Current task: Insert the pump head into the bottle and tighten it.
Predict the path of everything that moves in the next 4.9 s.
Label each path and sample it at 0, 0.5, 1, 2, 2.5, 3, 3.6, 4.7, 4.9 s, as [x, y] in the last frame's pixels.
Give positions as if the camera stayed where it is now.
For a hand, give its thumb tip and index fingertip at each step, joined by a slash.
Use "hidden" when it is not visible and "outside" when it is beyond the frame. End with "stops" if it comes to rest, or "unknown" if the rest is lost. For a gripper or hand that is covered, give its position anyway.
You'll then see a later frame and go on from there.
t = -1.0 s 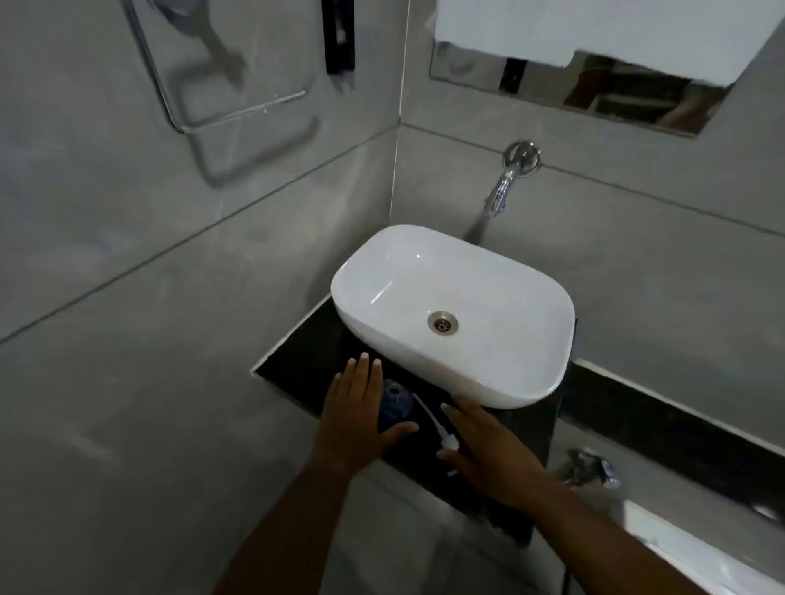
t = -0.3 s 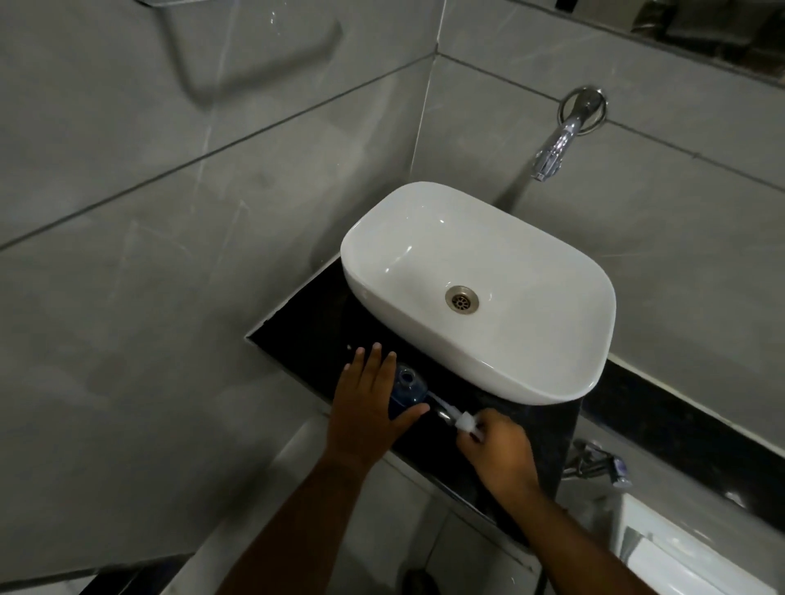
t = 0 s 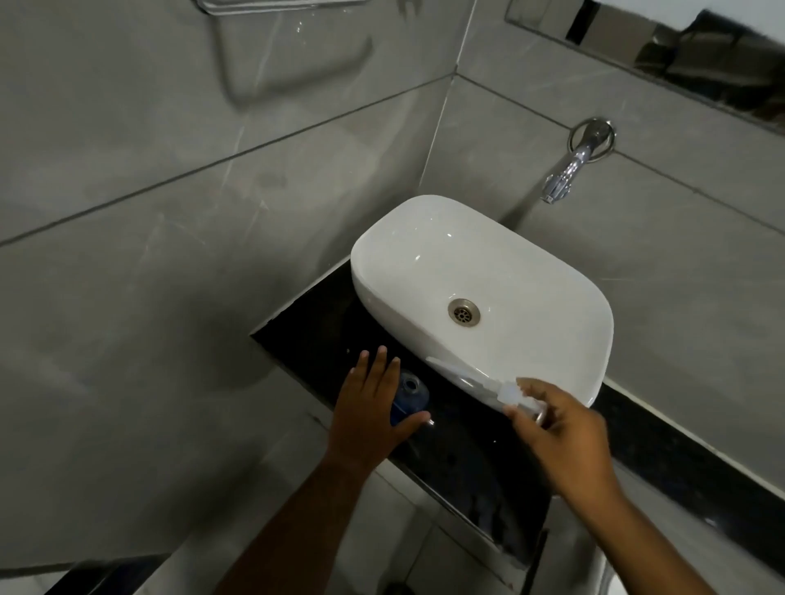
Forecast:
white pump head with tube: [512, 395] [470, 371] [418, 384] [413, 380] [421, 376] stops
left hand: [428, 410]/[394, 363] [427, 418]/[394, 360] [427, 417]/[391, 363] [433, 405]/[401, 358] [438, 401]/[401, 354] stops
right hand: [506, 414]/[513, 388] [487, 389]/[462, 356] [423, 389]/[414, 379] [412, 392]/[393, 374] [417, 384]/[409, 368] [426, 384]/[410, 373] [416, 384]/[417, 373] [415, 386]/[412, 368] [412, 374]/[414, 367]

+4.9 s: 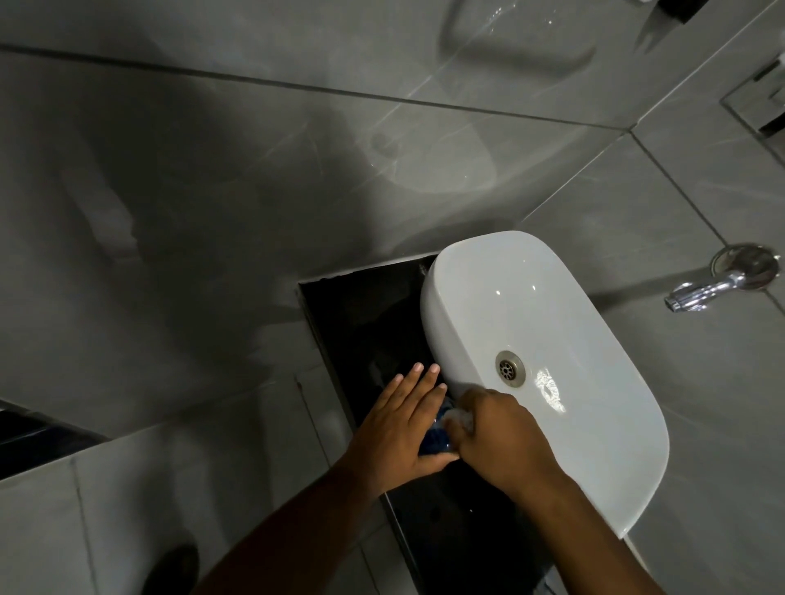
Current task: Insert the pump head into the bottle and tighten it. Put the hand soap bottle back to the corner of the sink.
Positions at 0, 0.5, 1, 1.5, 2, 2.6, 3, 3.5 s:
left hand: [454, 448]/[440, 383] [455, 452]/[440, 382] [455, 453]/[439, 381] [454, 452]/[439, 382] [455, 452]/[440, 385] [458, 453]/[445, 386] [456, 454]/[444, 388] [420, 442]/[428, 380]
right hand: [449, 414]/[452, 406] [448, 427]/[454, 406] [447, 436]/[446, 421] [448, 427]/[454, 429] [443, 424]/[447, 423] [474, 422]/[466, 412] [475, 431]/[456, 413] [443, 462]/[462, 425]

